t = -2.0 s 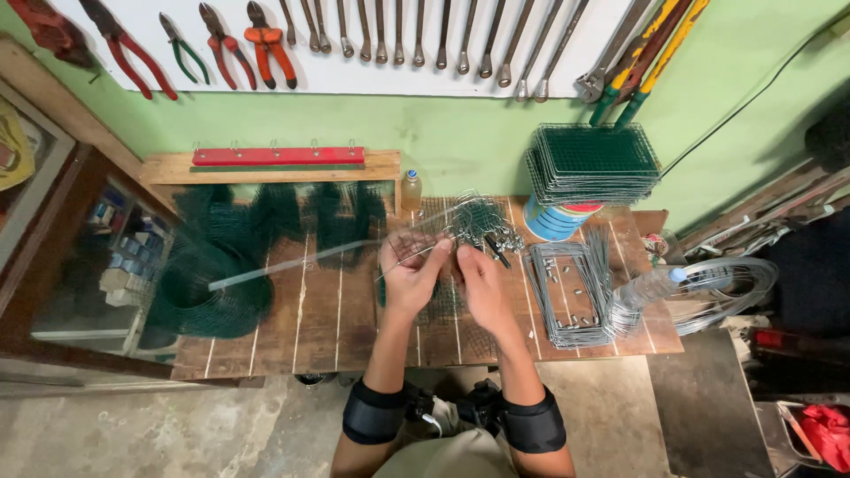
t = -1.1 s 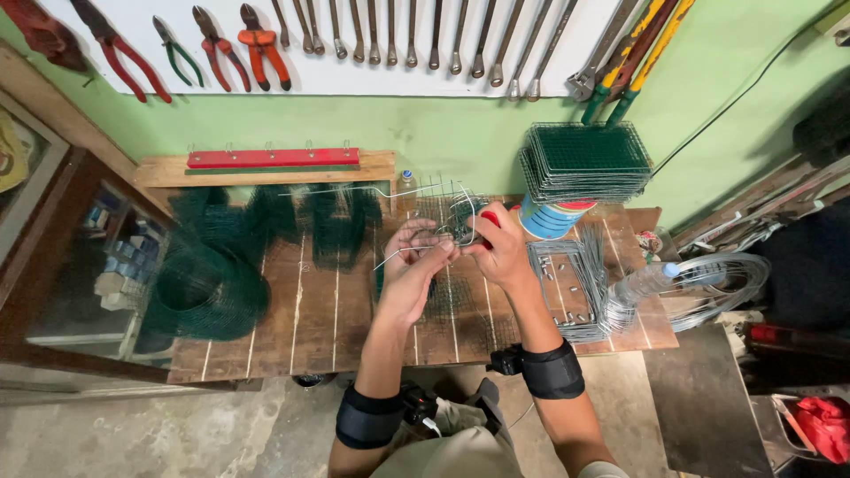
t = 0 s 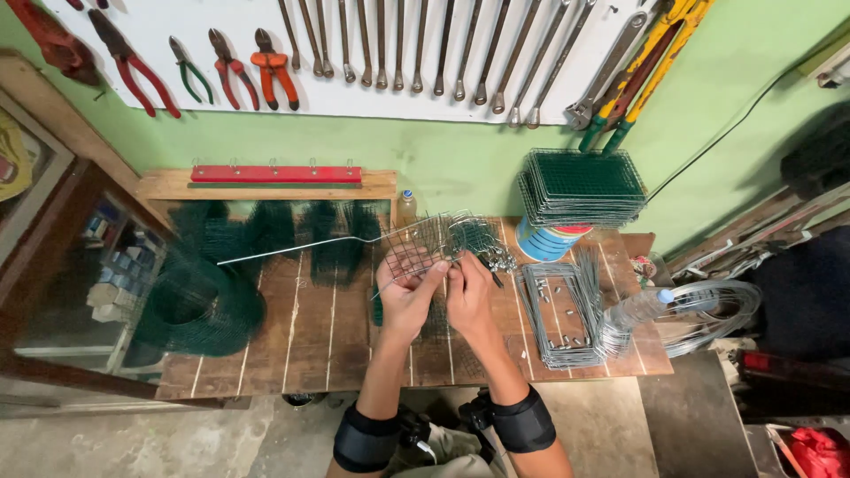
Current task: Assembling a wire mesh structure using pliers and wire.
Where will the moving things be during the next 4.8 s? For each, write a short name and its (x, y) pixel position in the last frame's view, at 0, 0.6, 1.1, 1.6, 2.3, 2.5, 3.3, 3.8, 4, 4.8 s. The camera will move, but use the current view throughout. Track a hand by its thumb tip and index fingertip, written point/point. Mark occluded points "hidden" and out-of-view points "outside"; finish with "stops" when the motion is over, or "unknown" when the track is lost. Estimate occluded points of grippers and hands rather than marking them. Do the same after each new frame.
wire mesh panel with bent wire frame: (420, 247) (418, 250) (427, 265) (423, 258) (441, 288) (427, 263) (423, 220) (435, 216) (440, 211) (468, 213)
red-handled long-nose pliers: (457, 267) (457, 266) (456, 274) (493, 262) (478, 263) (487, 257) (464, 280) (475, 277) (484, 266) (518, 265)
left hand: (440, 266)/(419, 247) (444, 262)/(432, 248) (442, 264)/(429, 245) (442, 285)/(427, 249) (418, 306)/(426, 263) (395, 262)/(391, 235) (422, 253)/(403, 229) (440, 247)/(429, 236) (445, 245)/(432, 231) (487, 248)/(481, 238)
right hand: (453, 263)/(451, 264) (457, 264)/(450, 273) (450, 273)/(441, 272) (476, 257)/(477, 267) (476, 251)/(456, 247) (470, 244)/(466, 249) (463, 254)/(457, 245) (472, 256)/(466, 245) (475, 252)/(467, 242) (506, 251)/(495, 243)

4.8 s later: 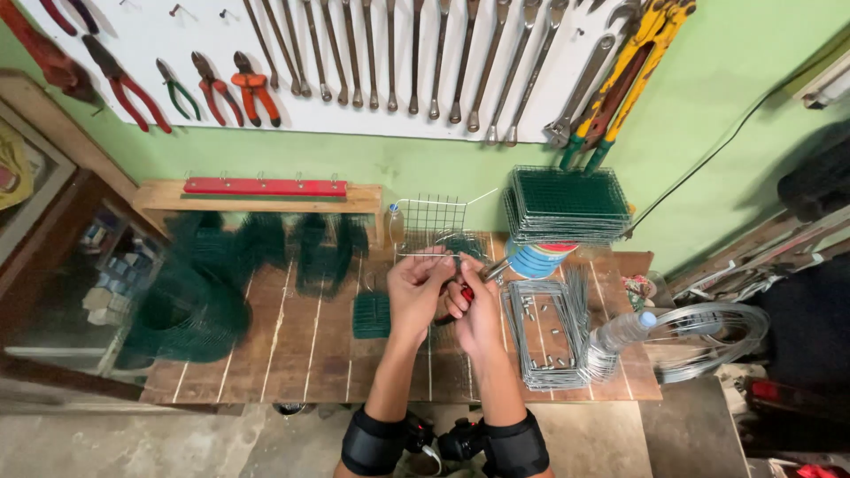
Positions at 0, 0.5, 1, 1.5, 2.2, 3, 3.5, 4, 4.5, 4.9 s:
wire mesh panel with bent wire frame: (432, 227) (441, 231) (438, 218) (442, 224) (446, 243) (440, 241) stops
red-handled long-nose pliers: (481, 280) (493, 281) (500, 276) (501, 281) (507, 270) (498, 272) (493, 277) stops
left hand: (447, 262)/(444, 252) (458, 256)/(453, 252) (460, 249)/(457, 246) (465, 254)/(461, 251) (467, 263)/(467, 258) (466, 264)/(461, 255) stops
right hand: (468, 266)/(460, 257) (478, 266)/(468, 258) (475, 261)/(476, 251) (476, 261)/(476, 252) (481, 260)/(483, 261) (481, 259)/(479, 259) (482, 261)/(473, 255) (478, 260)/(468, 255) stops

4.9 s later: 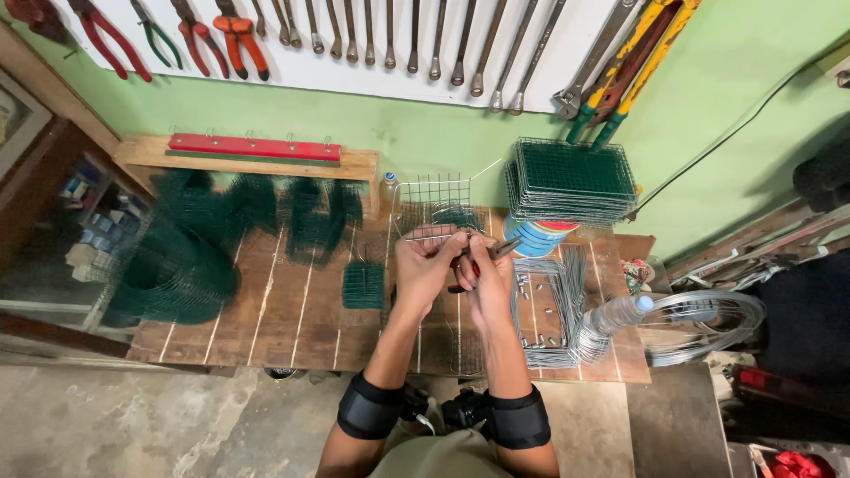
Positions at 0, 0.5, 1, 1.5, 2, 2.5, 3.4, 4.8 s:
wire mesh panel with bent wire frame: (434, 207) (423, 212) (427, 221) (427, 225) (432, 250) (418, 239) (429, 224) (441, 225)
red-handled long-nose pliers: (490, 254) (459, 259) (469, 250) (459, 259) (462, 272) (466, 254) (485, 232) (484, 247)
left hand: (459, 237)/(456, 230) (447, 232)/(446, 228) (453, 237)/(449, 233) (453, 236)/(451, 233) (446, 247)/(444, 245) (442, 244)/(442, 239) (447, 249)/(443, 246) (466, 247)/(459, 242)
right hand: (477, 238)/(463, 235) (469, 250)/(459, 262) (465, 246)/(461, 243) (469, 243)/(458, 269) (469, 248)/(462, 278) (457, 250)/(455, 259) (459, 251)/(478, 224) (476, 247)/(476, 240)

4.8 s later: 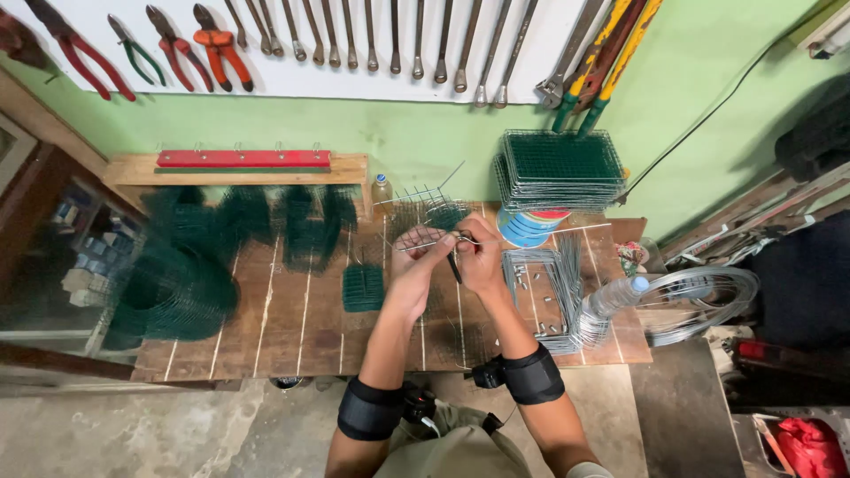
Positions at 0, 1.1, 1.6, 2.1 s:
red-handled long-nose pliers: (467, 239) (501, 228) stops
right hand: (458, 239)/(460, 233) (477, 235)/(491, 210) (477, 241)/(484, 215) (473, 249)/(483, 219)

